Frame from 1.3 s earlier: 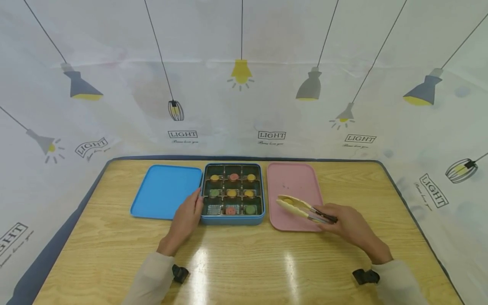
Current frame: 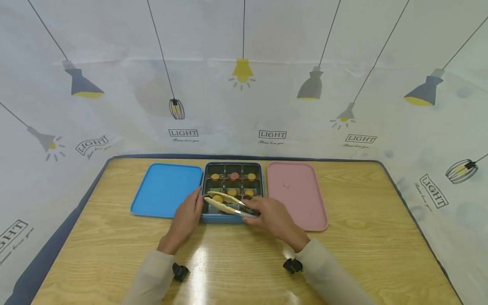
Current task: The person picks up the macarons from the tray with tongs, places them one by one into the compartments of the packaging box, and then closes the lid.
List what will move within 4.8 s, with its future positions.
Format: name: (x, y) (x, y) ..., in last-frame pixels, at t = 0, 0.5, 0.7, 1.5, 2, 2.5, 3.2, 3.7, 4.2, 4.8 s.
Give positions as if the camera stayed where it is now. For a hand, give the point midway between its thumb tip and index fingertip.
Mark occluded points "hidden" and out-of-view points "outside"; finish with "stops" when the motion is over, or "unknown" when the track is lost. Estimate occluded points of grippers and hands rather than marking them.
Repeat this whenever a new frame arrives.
metal tongs with cream tips: (239, 208) (238, 207) (238, 207) (280, 193) (321, 193) (344, 200) (348, 205) (349, 207) (351, 213) (351, 213)
left hand: (205, 189) (205, 189) (204, 188) (205, 188) (205, 188) (205, 188) (205, 189) (205, 189) (205, 188) (168, 183)
right hand: (243, 208) (242, 207) (243, 206) (283, 196) (317, 193) (339, 199) (340, 203) (341, 208) (322, 189) (251, 183)

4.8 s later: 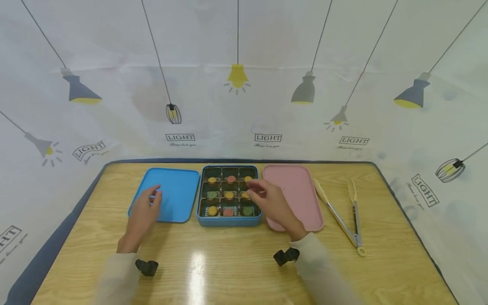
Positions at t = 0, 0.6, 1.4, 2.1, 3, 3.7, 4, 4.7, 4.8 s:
blue square box lid: (165, 195) (165, 195) (165, 196) (160, 198) (168, 182) (187, 178) (197, 175) (215, 160) (216, 158)
left hand: (165, 187) (135, 196) (135, 201) (128, 202) (137, 191) (159, 186) (168, 183) (185, 172) (186, 170)
right hand: (248, 185) (190, 198) (183, 206) (180, 204) (204, 185) (223, 179) (233, 177) (251, 167) (252, 165)

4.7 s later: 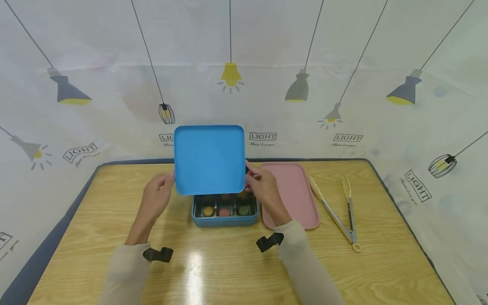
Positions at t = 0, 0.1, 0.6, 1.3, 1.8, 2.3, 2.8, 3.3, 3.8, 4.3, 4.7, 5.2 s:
blue square box lid: (210, 160) (211, 158) (215, 164) (224, 173) (226, 179) (225, 183) (225, 184) (225, 188) stops
left hand: (180, 172) (180, 171) (183, 169) (191, 171) (196, 180) (198, 186) (203, 197) (206, 206) (206, 206) (202, 197) (200, 178) (201, 179)
right hand: (246, 166) (247, 164) (254, 166) (256, 171) (253, 178) (253, 184) (253, 189) (251, 199) (251, 203) (251, 197) (250, 175) (249, 175)

